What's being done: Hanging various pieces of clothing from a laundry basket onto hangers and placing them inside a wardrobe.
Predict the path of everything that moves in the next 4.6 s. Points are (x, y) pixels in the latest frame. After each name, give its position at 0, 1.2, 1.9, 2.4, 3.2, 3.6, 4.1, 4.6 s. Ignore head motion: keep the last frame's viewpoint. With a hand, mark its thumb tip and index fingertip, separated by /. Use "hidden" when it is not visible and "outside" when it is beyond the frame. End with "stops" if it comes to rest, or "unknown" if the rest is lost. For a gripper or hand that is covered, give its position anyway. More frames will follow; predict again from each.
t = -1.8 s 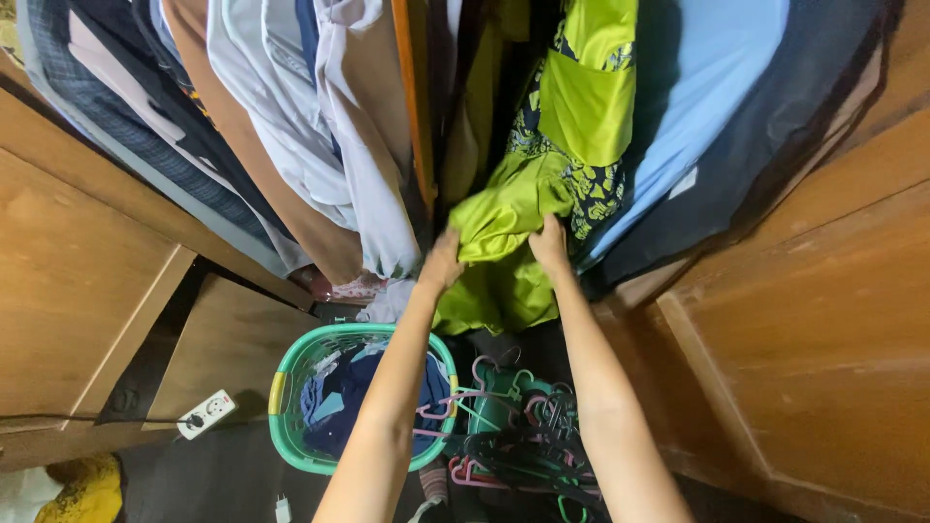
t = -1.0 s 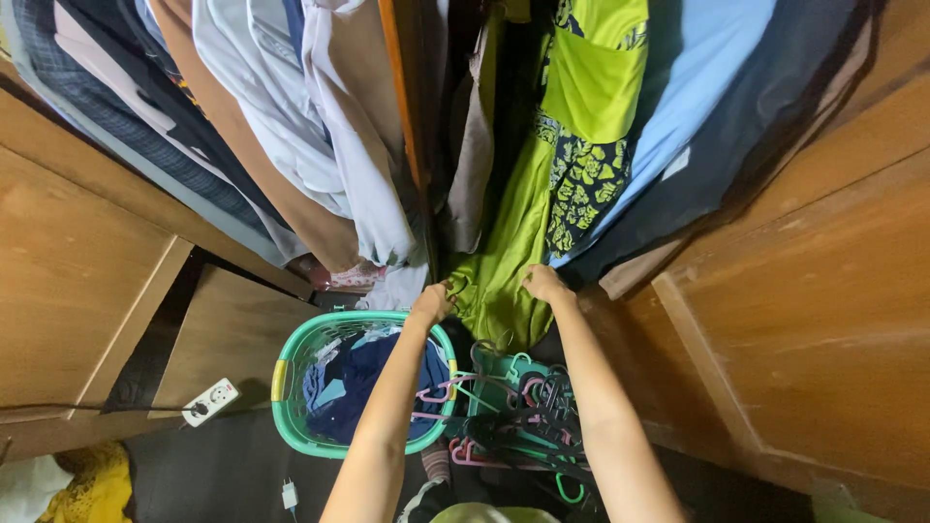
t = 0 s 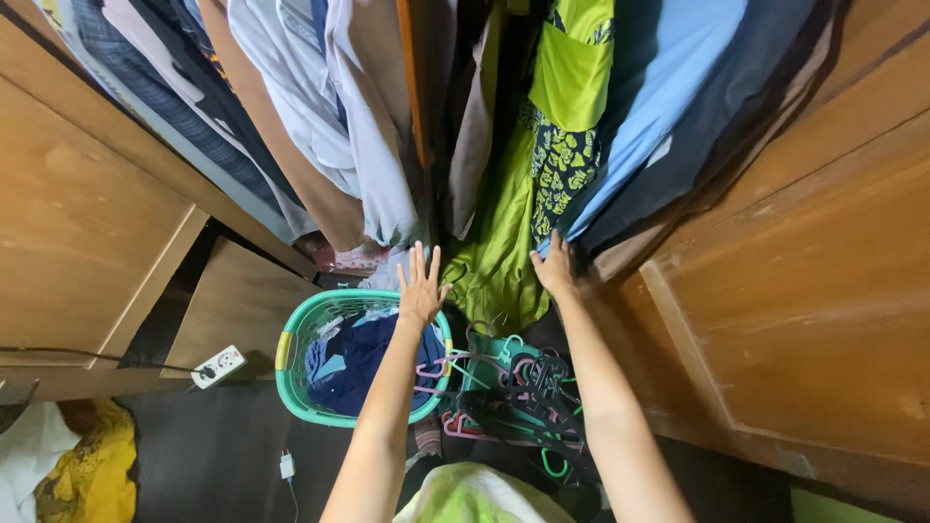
black plastic hanger: hidden hidden (531, 417) (531, 417) (531, 417) (537, 421) (545, 417) (516, 404)
left hand: (451, 284)/(435, 245) (447, 349)/(432, 310) (462, 422)/(454, 384) (473, 428)/(467, 392) (458, 438)/(449, 406) (457, 440)/(447, 408) (440, 443)/(427, 412) (419, 442)/(404, 413)
right hand: (530, 253)/(555, 227) (527, 337)/(548, 303) (542, 425)/(560, 394) (554, 436)/(569, 414) (568, 429)/(579, 426) (564, 432)/(576, 428) (569, 431)/(580, 427) (543, 420)/(554, 423)

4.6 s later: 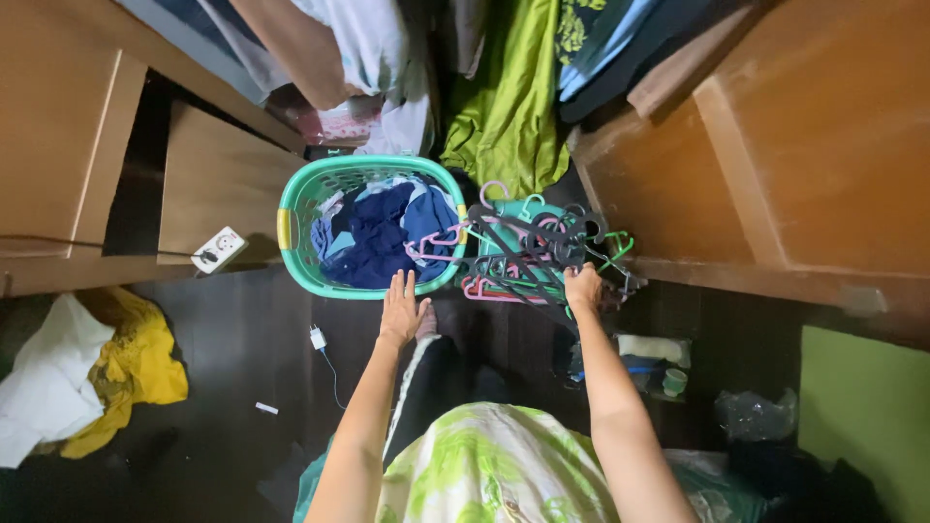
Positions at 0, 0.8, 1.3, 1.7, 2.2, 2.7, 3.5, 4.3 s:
black plastic hanger: (535, 247) (458, 234) (425, 213) (437, 205) (449, 214) (444, 226) (450, 221) (420, 196)
navy blue elastic-waist garment: (372, 235) (372, 235) (372, 235) (372, 235) (372, 238) (348, 244) (306, 227) (323, 207)
left hand: (429, 299)/(409, 270) (378, 286)/(371, 269) (388, 268)/(371, 244) (395, 292)/(373, 249) (384, 280)/(370, 278) (360, 275)/(343, 271) (267, 224)/(276, 223) (255, 166)/(277, 171)
right hand: (566, 267)/(578, 270) (494, 243)/(501, 250) (473, 228)/(476, 232) (481, 229)/(483, 235) (488, 240)/(490, 248) (483, 242)/(490, 249) (488, 229)/(496, 235) (453, 203)/(458, 211)

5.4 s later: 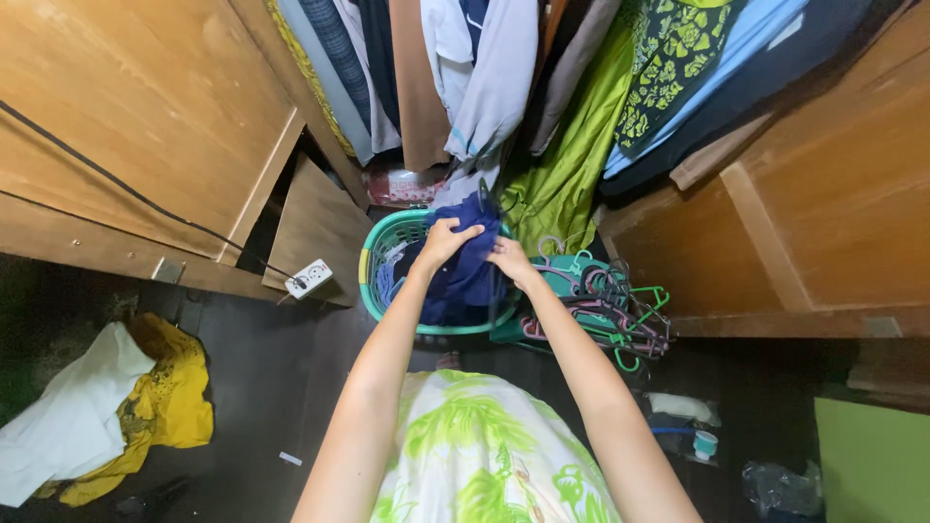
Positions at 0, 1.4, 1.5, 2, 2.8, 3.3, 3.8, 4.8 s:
black plastic hanger: (491, 218) (538, 214) (536, 213) (543, 233) (557, 240) (566, 173) (560, 164) (536, 178)
left hand: (481, 229)/(463, 239) (456, 240)/(447, 231) (453, 229)/(441, 227) (428, 218)/(427, 223) (421, 203)/(423, 183) (434, 200)/(444, 182) (457, 210)/(468, 194) (446, 181)/(461, 172)
right hand: (479, 256)/(476, 239) (531, 211)/(512, 217) (528, 219)/(516, 225) (541, 243)/(536, 248) (565, 242)/(561, 242) (563, 201)/(570, 215) (549, 186)/(557, 195) (534, 204)/(540, 215)

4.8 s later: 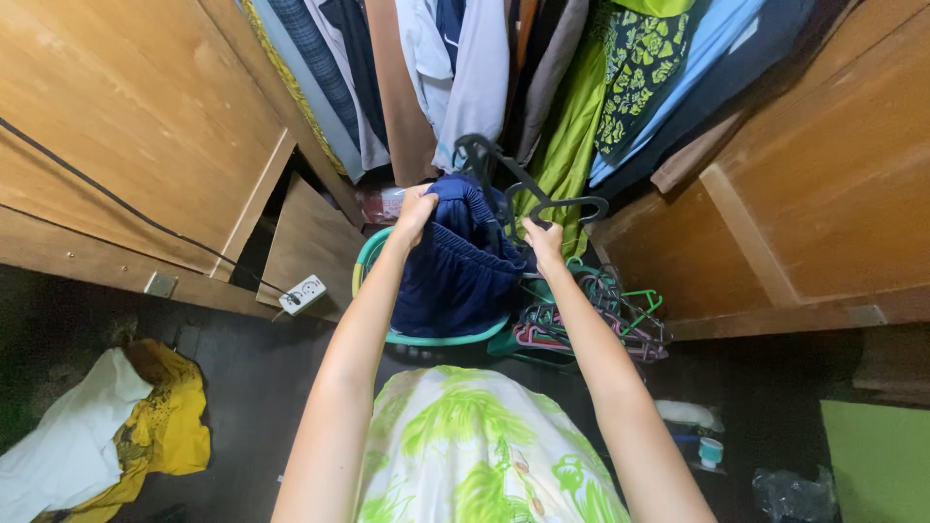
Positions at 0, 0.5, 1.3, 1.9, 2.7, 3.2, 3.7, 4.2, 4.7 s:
black plastic hanger: (523, 192) (521, 171) (527, 206) (531, 199) (496, 201) (482, 195) (480, 178) (495, 181) (498, 195)
left hand: (437, 198)/(451, 189) (455, 197)/(467, 189) (427, 179)/(437, 168) (403, 179)/(404, 175) (441, 182)/(442, 182) (437, 206)/(434, 187) (445, 199)/(432, 195) (454, 202)/(451, 199) (466, 207)/(464, 214)
right hand: (523, 217)/(529, 227) (512, 198)/(520, 206) (521, 220)/(526, 228) (539, 220)/(547, 223) (511, 207)/(517, 210) (506, 198)/(512, 201) (506, 196)/(520, 180) (493, 198)/(481, 198) (504, 191)/(492, 195)

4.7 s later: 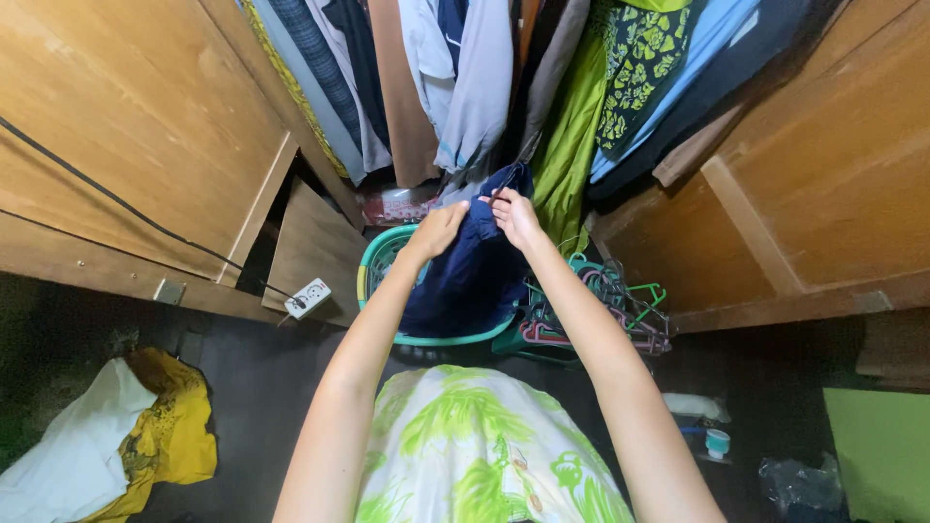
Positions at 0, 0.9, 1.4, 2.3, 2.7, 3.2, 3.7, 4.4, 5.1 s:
lime green dress with patterned panel: (606, 102) (606, 102) (606, 102) (606, 102) (606, 102) (606, 102) outside outside outside
black plastic hanger: (497, 192) (576, 82) (590, 55) (563, 84) (543, 78) (530, 81) (541, 61) outside outside
navy blue elastic-waist garment: (472, 264) (516, 184) (523, 164) (524, 206) (531, 195) (520, 214) (521, 204) (533, 156) (530, 137)
left hand: (465, 205)/(464, 211) (436, 203)/(432, 217) (440, 194)/(437, 211) (567, 156)/(546, 117) (526, 144)/(513, 136) (523, 137)/(509, 125) (525, 130)/(514, 121) (560, 24)/(542, 12) outside
right hand: (502, 188)/(490, 192) (579, 114)/(576, 103) (596, 83)/(598, 67) (611, 72)/(554, 89) (596, 91)/(573, 100) (654, 66)/(666, 57) outside outside outside

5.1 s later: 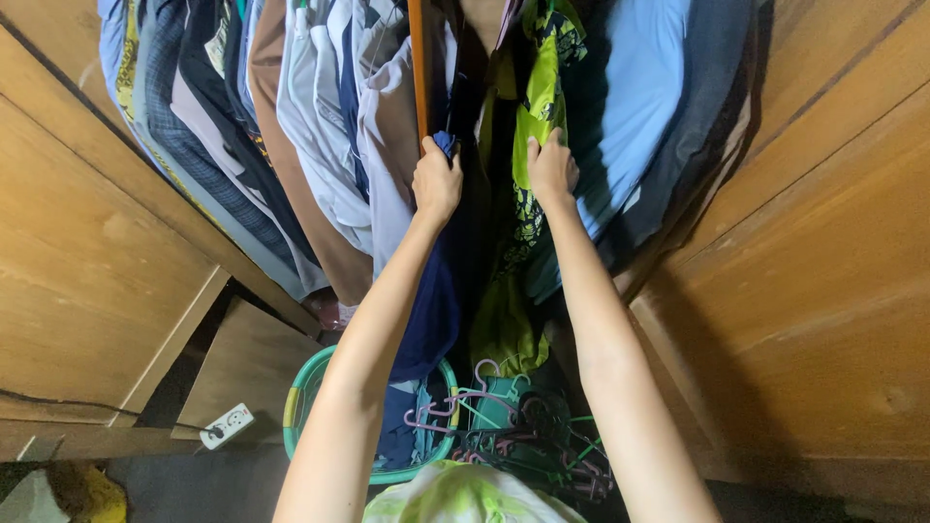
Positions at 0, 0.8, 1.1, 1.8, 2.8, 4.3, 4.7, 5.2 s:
lime green dress with patterned panel: (530, 196) (536, 211) (528, 207) (540, 205) (625, 208) stops
black plastic hanger: (449, 102) (466, 79) (460, 68) (464, 79) (467, 93) (459, 106) stops
taupe and pink garment: (491, 116) (491, 116) (491, 116) (491, 116) (518, 125) (576, 171) (573, 172) (573, 151)
left hand: (457, 148)/(434, 148) (457, 149)/(439, 131) (458, 134)/(442, 136) (460, 137)/(445, 142) (461, 150)/(445, 154) (460, 156)/(445, 163) (465, 156)/(445, 150) (469, 150)/(452, 160)
right hand: (531, 137)/(555, 131) (532, 118)/(559, 115) (527, 101)/(546, 113) (555, 97)/(557, 119) (511, 117)/(523, 120) (631, 156)/(628, 168) (591, 147)/(611, 153) (544, 163)/(547, 174)

